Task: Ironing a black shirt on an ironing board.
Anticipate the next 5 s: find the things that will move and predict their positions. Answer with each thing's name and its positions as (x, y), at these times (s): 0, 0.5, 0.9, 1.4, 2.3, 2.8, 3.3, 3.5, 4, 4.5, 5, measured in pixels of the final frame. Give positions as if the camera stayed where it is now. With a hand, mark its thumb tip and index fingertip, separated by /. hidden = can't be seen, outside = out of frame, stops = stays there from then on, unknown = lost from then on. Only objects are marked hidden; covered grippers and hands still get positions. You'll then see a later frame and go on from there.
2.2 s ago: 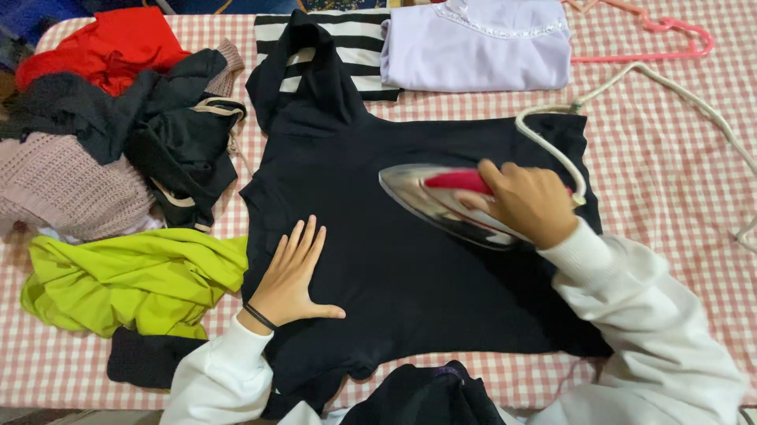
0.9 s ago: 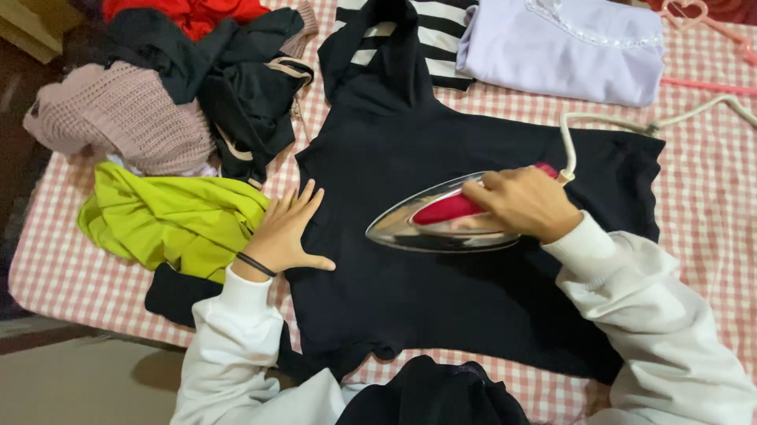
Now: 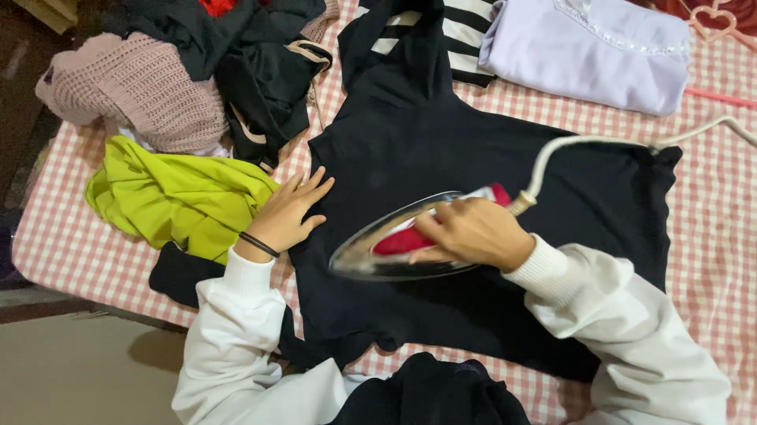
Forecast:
red and white clothes iron: (416, 240) (416, 265) (534, 304) (551, 302) (532, 214) (619, 216) (544, 238) (508, 224) (519, 172) (467, 187) (461, 157)
left hand: (322, 217)/(334, 178) (321, 213)/(336, 177) (318, 217)/(333, 178) (360, 265)/(354, 188) (363, 278)/(346, 189) (360, 278)/(347, 188) (402, 297)/(394, 215) (403, 304)/(392, 214) (402, 270)/(388, 202) (385, 262)/(361, 190) (382, 253)/(359, 188)
right hand: (415, 251)/(429, 217) (411, 285)/(431, 251) (537, 326)/(564, 290) (552, 316)/(594, 295) (526, 206)/(569, 204) (627, 191)/(684, 213) (550, 245)/(579, 222) (512, 226)/(539, 205) (521, 167)/(553, 148) (464, 182)/(491, 159) (457, 149)/(487, 129)

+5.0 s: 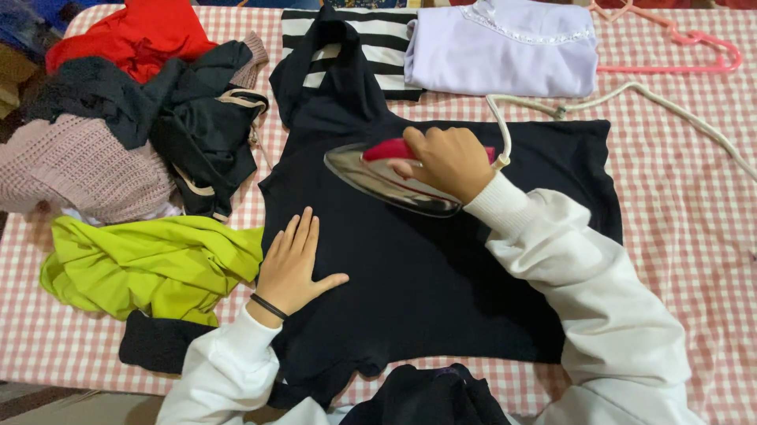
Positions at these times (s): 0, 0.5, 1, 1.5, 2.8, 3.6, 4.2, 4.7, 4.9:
red and white clothes iron: (402, 172) (399, 191) (399, 193) (384, 187) (378, 181) (372, 164) (517, 180) (595, 197) (603, 195)
left hand: (346, 277)/(314, 217) (303, 195)/(279, 157) (300, 133)/(308, 117) (314, 238)/(278, 167) (313, 224)/(297, 196) (313, 205)/(287, 142) (315, 204)/(290, 144) (309, 207)/(288, 141) (309, 205)/(287, 141)
right hand: (397, 166)/(421, 143) (398, 190)/(409, 159) (401, 191)/(413, 162) (377, 177)/(398, 156) (372, 173)/(396, 151) (359, 150)/(388, 138) (512, 161)/(550, 162) (606, 171)/(658, 190) (615, 166)/(668, 189)

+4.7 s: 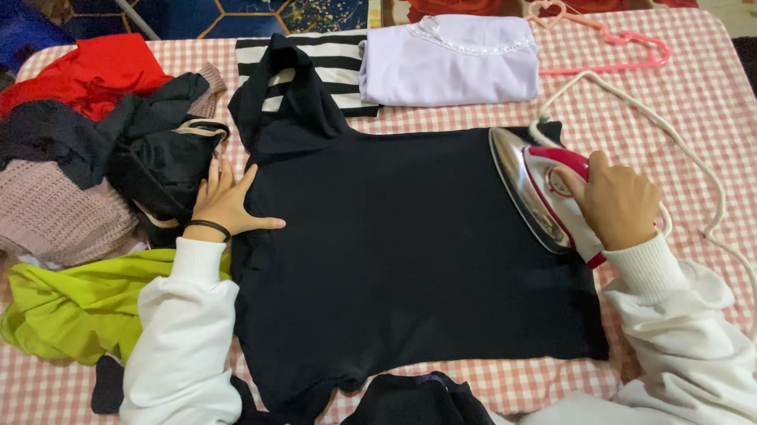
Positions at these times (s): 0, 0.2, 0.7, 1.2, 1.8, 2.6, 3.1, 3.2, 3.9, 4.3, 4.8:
red and white clothes iron: (550, 192) (558, 190) (506, 208) (433, 250) (449, 233) (426, 220) (441, 262) (457, 260) (416, 201) (428, 261) (427, 260)
left hand: (277, 228)/(250, 164) (277, 227)/(249, 164) (345, 303)/(325, 237) (344, 318)/(309, 240) (347, 314)/(317, 239) (322, 291)/(305, 233) (317, 277)/(305, 227) (317, 292)/(305, 227) (315, 291)/(303, 226) (311, 265)/(303, 227) (314, 317)/(297, 234)
right hand: (557, 167)/(606, 181) (565, 162)/(615, 180) (514, 201)/(552, 192) (435, 254)/(452, 228) (448, 238)/(469, 212) (423, 222)/(443, 194) (448, 280)/(457, 246) (465, 276)/(476, 242) (411, 197)/(438, 175) (436, 275)/(443, 243) (431, 271)/(448, 243)

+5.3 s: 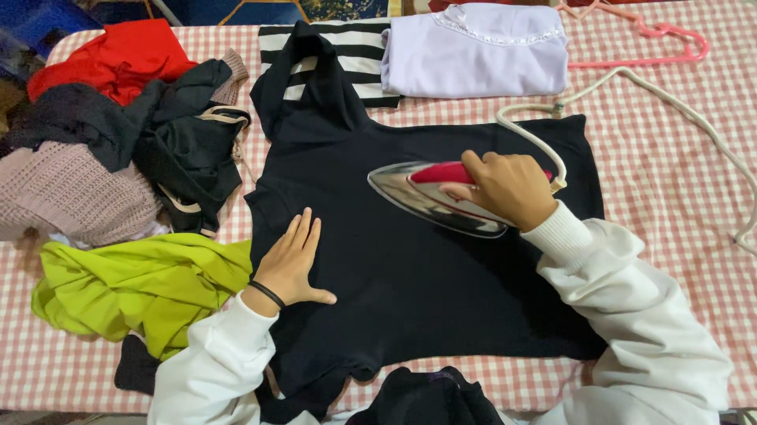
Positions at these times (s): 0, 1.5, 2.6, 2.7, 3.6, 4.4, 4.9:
red and white clothes iron: (451, 194) (456, 228) (413, 219) (406, 208) (474, 293) (538, 203) (486, 240)
left hand: (331, 302)/(316, 220) (320, 257)/(315, 220) (307, 292)/(300, 253) (302, 284)/(298, 249) (320, 320)/(299, 253) (317, 325)/(302, 249) (326, 290)/(304, 245)
right hand: (449, 190)/(477, 170) (462, 233)/(471, 204) (412, 218)/(435, 195) (399, 202)/(431, 182) (480, 309)/(496, 281) (537, 183)/(588, 196) (495, 245)/(515, 220)

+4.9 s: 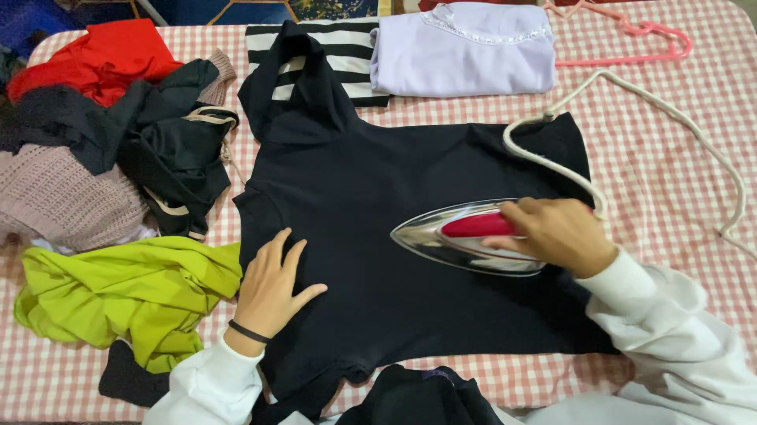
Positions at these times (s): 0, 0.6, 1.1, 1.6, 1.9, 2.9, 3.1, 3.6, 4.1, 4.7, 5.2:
red and white clothes iron: (483, 235) (439, 192) (545, 193) (588, 180) (531, 211) (488, 183) (491, 185) (494, 201) (446, 268) (487, 222) (455, 270)
left hand: (323, 286)/(300, 242) (336, 295)/(307, 236) (336, 295)/(308, 235) (334, 294)/(305, 234) (331, 290)/(305, 236) (331, 292)/(307, 235) (330, 291)/(306, 235) (330, 292)/(306, 236) (328, 297)/(305, 236) (322, 269)/(314, 235) (320, 269)/(314, 234)
right hand: (491, 240)/(511, 215) (438, 182)/(465, 166) (548, 172)/(592, 178) (598, 157)/(655, 174) (541, 200)/(588, 190) (491, 170)/(527, 160) (501, 176)/(532, 159) (499, 201)/(527, 176) (451, 281)/(463, 248) (495, 223)/(519, 199) (457, 286)/(474, 259)

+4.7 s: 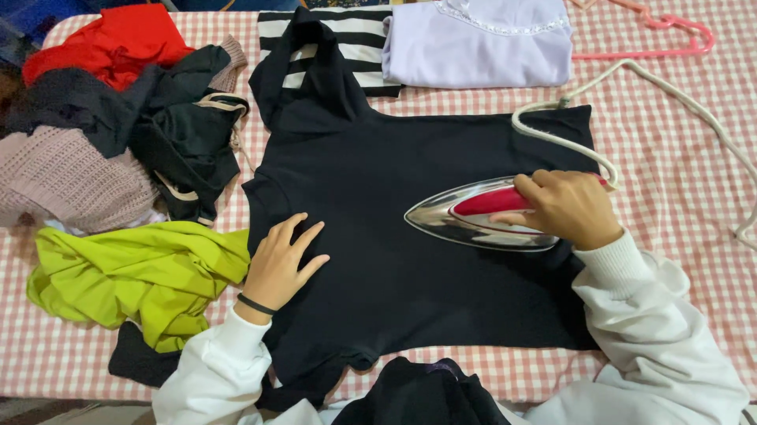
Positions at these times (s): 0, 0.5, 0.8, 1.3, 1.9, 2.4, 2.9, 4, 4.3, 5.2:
red and white clothes iron: (494, 214) (460, 261) (472, 252) (504, 206) (462, 265) (504, 205) (480, 238) (508, 201) (487, 226) (487, 216)
left hand: (326, 257)/(318, 223) (324, 257)/(319, 222) (323, 265)/(313, 222) (322, 263)/(312, 223) (322, 265)/(315, 223) stops
right hand: (502, 214)/(528, 190) (462, 277)/(481, 250) (480, 267)/(492, 234) (509, 205)/(542, 184) (466, 283)/(480, 249) (508, 202)/(543, 182) (485, 246)/(505, 219) (513, 197)/(548, 180) (496, 231)/(514, 207) (493, 219)/(516, 192)

